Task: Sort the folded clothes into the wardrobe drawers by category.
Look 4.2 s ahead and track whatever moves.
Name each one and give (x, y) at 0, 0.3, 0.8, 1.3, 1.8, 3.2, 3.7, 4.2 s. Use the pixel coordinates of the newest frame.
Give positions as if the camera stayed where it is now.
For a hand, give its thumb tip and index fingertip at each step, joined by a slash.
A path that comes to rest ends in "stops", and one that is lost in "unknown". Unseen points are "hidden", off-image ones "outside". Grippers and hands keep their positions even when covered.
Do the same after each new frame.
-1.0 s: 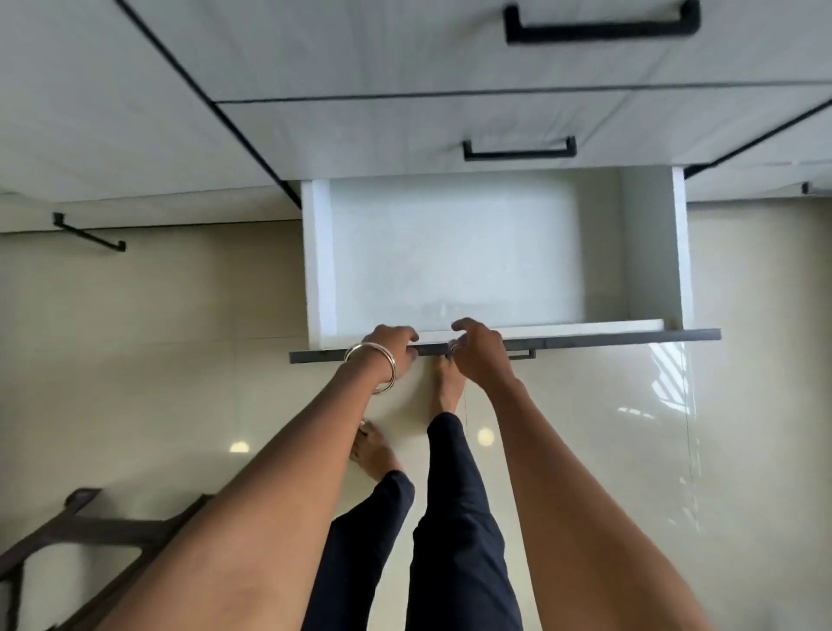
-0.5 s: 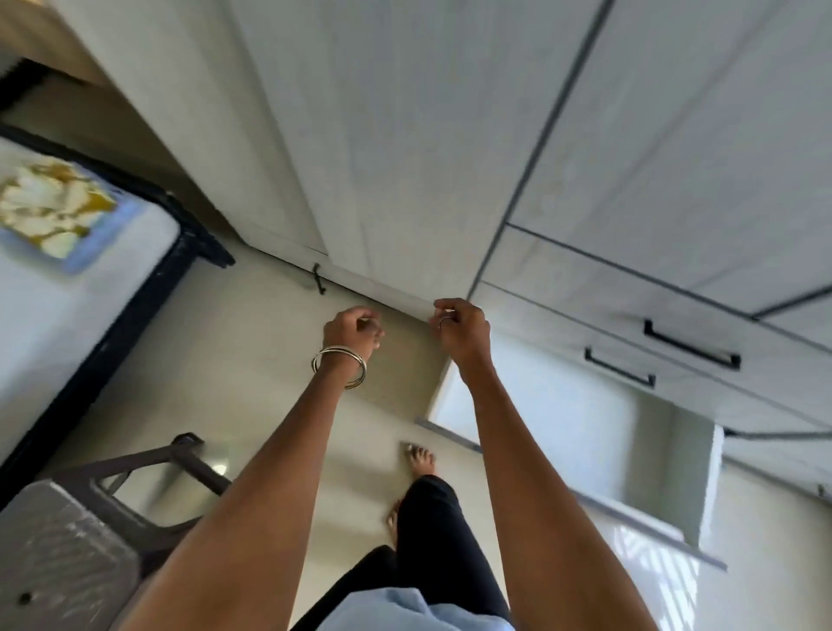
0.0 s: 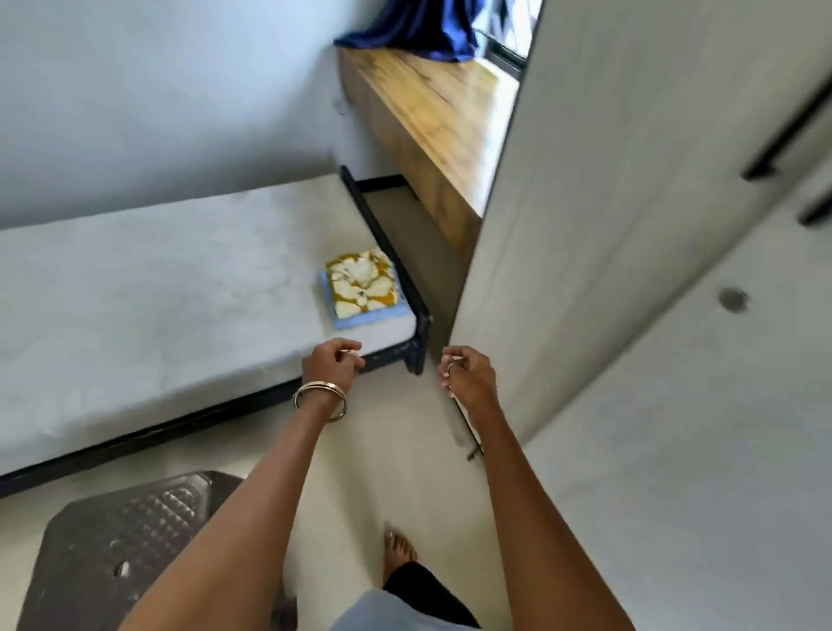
stack of folded mustard patterned and blue shirts: (363, 286) (363, 286) (363, 286) (356, 286) (357, 279) outside outside outside
left hand: (349, 362)/(362, 353) (296, 300)/(303, 296) (312, 267)/(308, 279) (343, 282)/(330, 299) (346, 258)/(343, 280) outside outside outside
right hand: (453, 368)/(442, 359) (382, 293)/(377, 293) (371, 261)/(382, 268) (371, 276)/(389, 289) (376, 273)/(384, 279) outside outside outside

